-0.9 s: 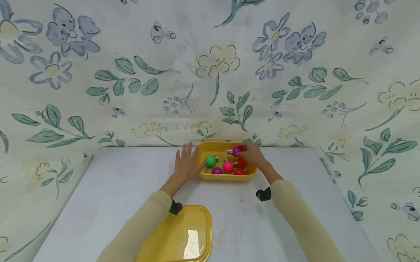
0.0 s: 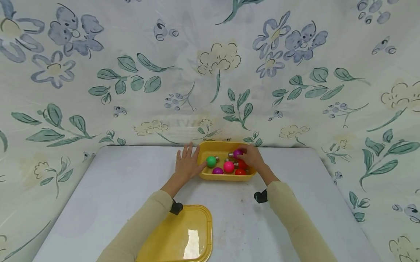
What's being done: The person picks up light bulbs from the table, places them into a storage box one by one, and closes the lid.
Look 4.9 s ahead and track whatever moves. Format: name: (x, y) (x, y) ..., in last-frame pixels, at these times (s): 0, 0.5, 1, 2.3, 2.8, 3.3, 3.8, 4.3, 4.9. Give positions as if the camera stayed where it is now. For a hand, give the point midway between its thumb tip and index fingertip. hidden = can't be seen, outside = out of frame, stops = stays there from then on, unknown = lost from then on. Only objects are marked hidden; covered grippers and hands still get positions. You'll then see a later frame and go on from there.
yellow plastic lid: (177, 235) (177, 235) (177, 235) (177, 235) (177, 235) (177, 235) (177, 235) (167, 232) (174, 226)
right hand: (226, 152) (226, 154) (226, 153) (232, 159) (229, 182) (220, 207) (212, 222) (201, 226) (203, 221)

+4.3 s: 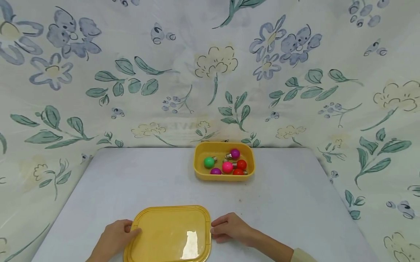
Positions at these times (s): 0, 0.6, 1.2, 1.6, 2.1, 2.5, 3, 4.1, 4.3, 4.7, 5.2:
yellow plastic lid: (169, 234) (175, 228) (185, 222) (194, 213) (204, 197) (212, 185) (220, 174) (227, 166) (227, 166) (228, 164) (228, 161)
left hand: (128, 226) (134, 216) (145, 215) (153, 210) (162, 196) (170, 186) (178, 177) (185, 171) (185, 167) (182, 162) (183, 159)
right hand: (201, 228) (203, 222) (208, 217) (215, 210) (226, 196) (234, 185) (242, 176) (247, 171) (247, 170) (246, 168) (249, 162)

